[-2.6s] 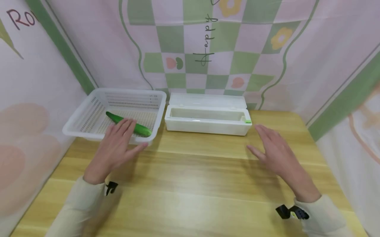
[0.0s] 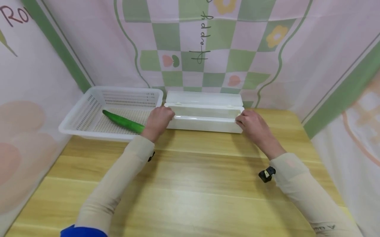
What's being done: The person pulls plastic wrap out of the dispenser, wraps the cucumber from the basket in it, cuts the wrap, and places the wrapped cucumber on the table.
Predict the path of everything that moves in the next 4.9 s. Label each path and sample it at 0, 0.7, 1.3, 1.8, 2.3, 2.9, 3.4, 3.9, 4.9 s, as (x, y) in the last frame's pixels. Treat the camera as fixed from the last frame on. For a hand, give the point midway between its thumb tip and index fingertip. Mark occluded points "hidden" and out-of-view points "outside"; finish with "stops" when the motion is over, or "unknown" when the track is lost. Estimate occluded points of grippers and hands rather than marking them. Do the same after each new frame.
clear plastic wrap sheet: (205, 118) (205, 116) (205, 114) (205, 112) (205, 110) (205, 110) (206, 108) (206, 108) (207, 104)
left hand: (178, 118) (178, 114) (178, 112) (179, 108) (177, 107) (175, 106) (174, 102) (172, 102) (168, 96)
right hand: (244, 122) (245, 117) (245, 115) (247, 113) (250, 110) (253, 109) (257, 106) (261, 105) (269, 98)

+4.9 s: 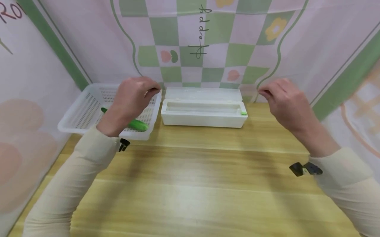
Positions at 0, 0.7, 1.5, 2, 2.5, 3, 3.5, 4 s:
clear plastic wrap sheet: (207, 99) (208, 98) (208, 107) (207, 128) (206, 140) (204, 145) stops
left hand: (168, 91) (165, 90) (161, 106) (160, 141) (163, 168) (165, 176) (169, 175) (170, 176)
right hand: (268, 92) (276, 91) (282, 106) (276, 148) (265, 171) (253, 178) (250, 178) (250, 179)

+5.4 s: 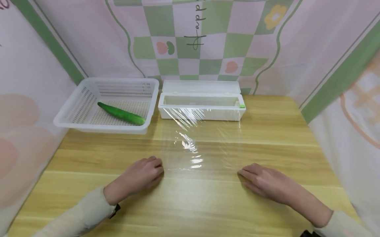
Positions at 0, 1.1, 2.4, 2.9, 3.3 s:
left hand: (168, 174) (167, 172) (156, 146) (141, 122) (135, 108)
right hand: (247, 176) (249, 178) (253, 113) (250, 107) (249, 108)

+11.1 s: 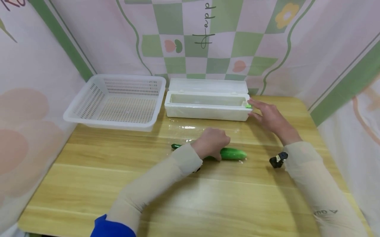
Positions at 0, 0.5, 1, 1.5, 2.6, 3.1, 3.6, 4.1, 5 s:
left hand: (228, 154) (215, 143) (208, 151) (203, 152) (202, 151) (203, 151) (203, 152) (202, 148) (200, 146)
right hand: (256, 108) (258, 112) (240, 139) (229, 156) (227, 153) (229, 154) (228, 153) (228, 148) (230, 148)

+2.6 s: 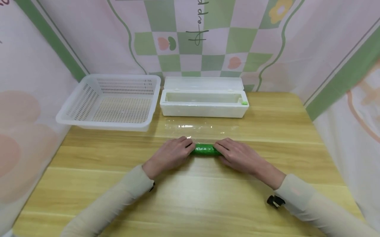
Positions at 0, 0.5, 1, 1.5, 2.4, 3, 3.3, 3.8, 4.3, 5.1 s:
green cucumber: (205, 150) (205, 150) (205, 151) (205, 149) (205, 146) (204, 144) (205, 143) (205, 142) (206, 141) (206, 138)
clear plastic wrap sheet: (204, 132) (203, 131) (203, 131) (202, 130) (203, 128) (204, 127) (204, 127) stops
left hand: (199, 149) (200, 149) (199, 150) (199, 146) (197, 144) (195, 143) (194, 144) (194, 142) (193, 142) (193, 138)
right hand: (224, 151) (225, 152) (225, 151) (225, 146) (226, 145) (228, 144) (227, 146) (230, 144) (232, 143) (232, 139)

